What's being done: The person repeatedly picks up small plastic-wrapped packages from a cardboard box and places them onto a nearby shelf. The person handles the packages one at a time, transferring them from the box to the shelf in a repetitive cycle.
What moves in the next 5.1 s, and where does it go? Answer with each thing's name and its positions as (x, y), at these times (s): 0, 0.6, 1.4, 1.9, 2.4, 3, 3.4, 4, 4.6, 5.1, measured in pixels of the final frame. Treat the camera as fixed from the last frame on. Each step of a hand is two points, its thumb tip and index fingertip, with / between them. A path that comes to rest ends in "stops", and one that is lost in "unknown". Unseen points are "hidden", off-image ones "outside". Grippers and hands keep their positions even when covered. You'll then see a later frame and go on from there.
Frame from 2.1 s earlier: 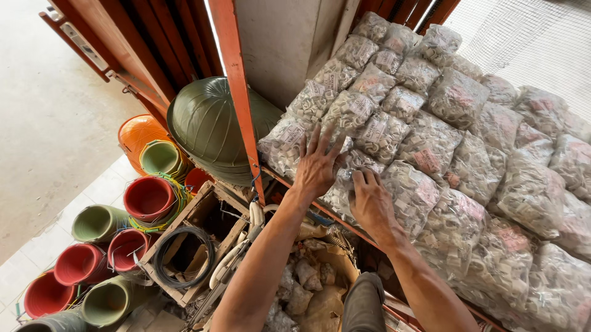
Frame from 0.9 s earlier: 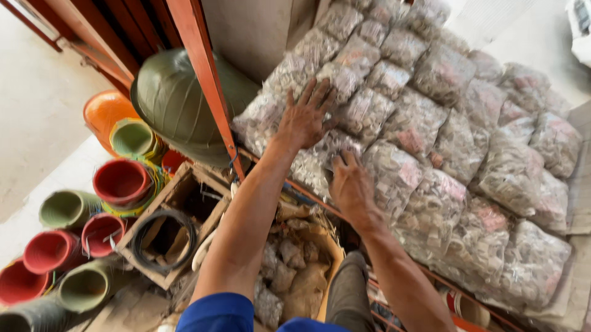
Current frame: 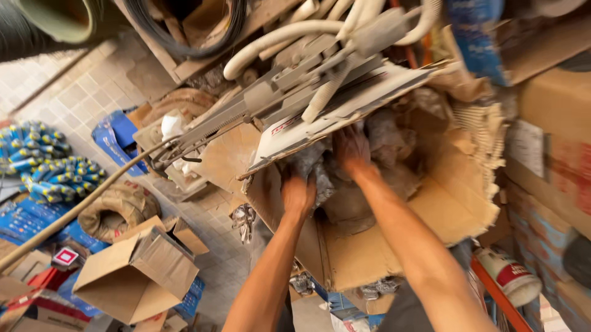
small plastic bag of white fittings: hidden (346, 151) outside hidden hidden hidden hidden hidden hidden hidden
small plastic bag of white fittings: (314, 171) (321, 175) outside outside (506, 331) hidden hidden hidden hidden hidden
left hand: (316, 173)/(297, 166) (325, 188)/(304, 168) outside (434, 326)/(395, 276) (483, 310)/(431, 237) unknown
right hand: (335, 141)/(332, 128) (344, 165)/(354, 149) outside unknown

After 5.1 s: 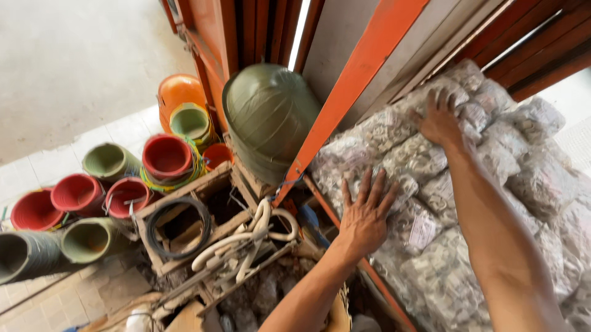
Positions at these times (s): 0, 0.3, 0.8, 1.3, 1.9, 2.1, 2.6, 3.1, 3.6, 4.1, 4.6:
small plastic bag of white fittings: hidden hidden hidden hidden (257, 324) (272, 319) (312, 315) (400, 177) (403, 115) (393, 129) (393, 129)
small plastic bag of white fittings: hidden hidden hidden hidden (241, 312) (251, 304) (282, 293) (288, 274) (259, 278) (316, 242) (376, 169)
left hand: (398, 218)/(399, 188) (386, 234)/(388, 208) outside outside (248, 325)/(250, 316) (271, 325)/(263, 308) outside/(293, 289) (295, 284)/(291, 265) (266, 286)/(264, 272) (325, 272)/(320, 246) (355, 186)/(368, 175)
right hand: (404, 114)/(433, 91) (412, 198)/(423, 182) outside outside outside outside/(292, 304) (313, 331)/(325, 298) (404, 183)/(434, 152) (398, 131)/(394, 128) (338, 217)/(336, 180) (387, 171)/(391, 150)

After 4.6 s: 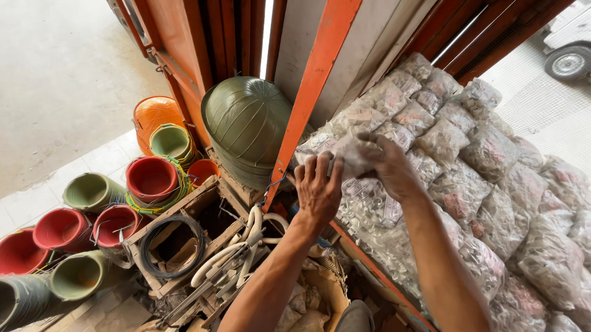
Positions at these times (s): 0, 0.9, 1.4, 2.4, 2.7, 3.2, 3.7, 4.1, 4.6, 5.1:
small plastic bag of white fittings: (349, 157) (325, 155) (331, 145) (336, 136) hidden hidden hidden hidden hidden (315, 147)
small plastic bag of white fittings: hidden hidden hidden hidden hidden hidden hidden hidden (297, 321) (317, 302)
small plastic bag of white fittings: hidden hidden hidden hidden hidden hidden hidden hidden (261, 314) (280, 285)
left hand: (333, 174)/(342, 162) (329, 188)/(315, 178) (347, 158)/(348, 143) (350, 147)/(316, 121) (359, 171)/(353, 141) outside (242, 330)/outside outside outside/(250, 304) (298, 305)/(283, 273)
right hand: (359, 156)/(360, 139) (344, 167)/(342, 147) (364, 129)/(360, 122) (362, 120)/(363, 102) (322, 251)/(329, 270) outside (248, 325)/(254, 324) outside (314, 331)/(306, 318) (309, 325)/(310, 302)

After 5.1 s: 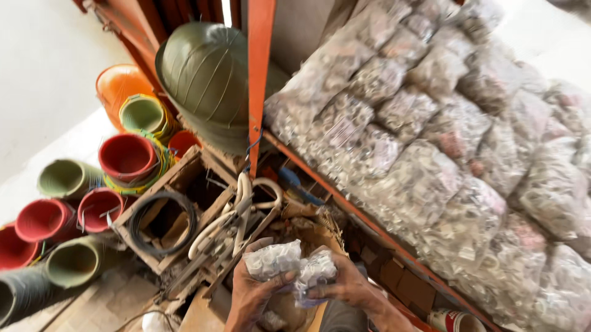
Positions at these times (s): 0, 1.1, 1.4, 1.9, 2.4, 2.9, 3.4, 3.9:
small plastic bag of white fittings: (316, 274) (380, 134) (375, 137) (376, 143) stops
small plastic bag of white fittings: (272, 261) (286, 248) (296, 244) (368, 217) (466, 57) (427, 7) (419, 18) (418, 17)
left hand: (294, 282)/(274, 247) (300, 250)/(292, 239) (308, 247)/(302, 231) (332, 202)/(341, 186) (335, 110)/(346, 104) (350, 116)/(343, 107) (352, 117)/(344, 107) (354, 113)/(348, 103)
right hand: (308, 300)/(308, 274) (360, 154)/(391, 123) (349, 159)/(387, 120) (367, 231)/(386, 178) (474, 56)/(510, 39) (417, 10)/(424, 4) (402, 27)/(405, 13) (403, 28)/(414, 6)

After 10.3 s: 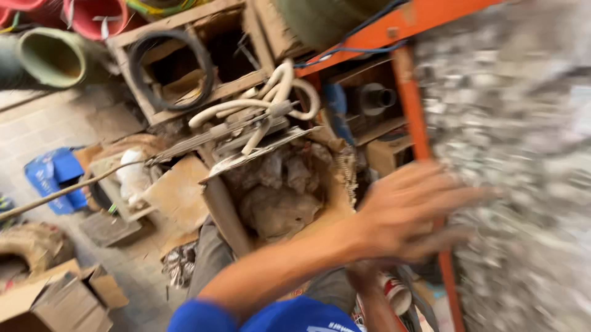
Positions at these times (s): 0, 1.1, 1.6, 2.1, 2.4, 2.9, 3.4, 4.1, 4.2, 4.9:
small plastic bag of white fittings: hidden hidden (304, 212) (334, 218) (390, 240) outside outside outside stops
plastic bag of white fittings with pink label: hidden hidden (264, 204) (305, 182) (345, 199) (418, 191) (399, 183) (427, 212) (446, 226) outside
left hand: (435, 224)/(442, 185) (268, 183)/(262, 181) (277, 216)/(274, 213) (294, 203)/(308, 202) (357, 265)/(344, 211) (421, 240)/(407, 185) (399, 229)/(397, 197) (403, 236)/(403, 198) (418, 252)/(417, 207) outside
right hand: (362, 217)/(368, 213) (272, 169)/(276, 162) (311, 210)/(308, 194) (333, 242)/(337, 203) (405, 290)/(389, 220) outside outside outside (573, 218)/(580, 170) outside

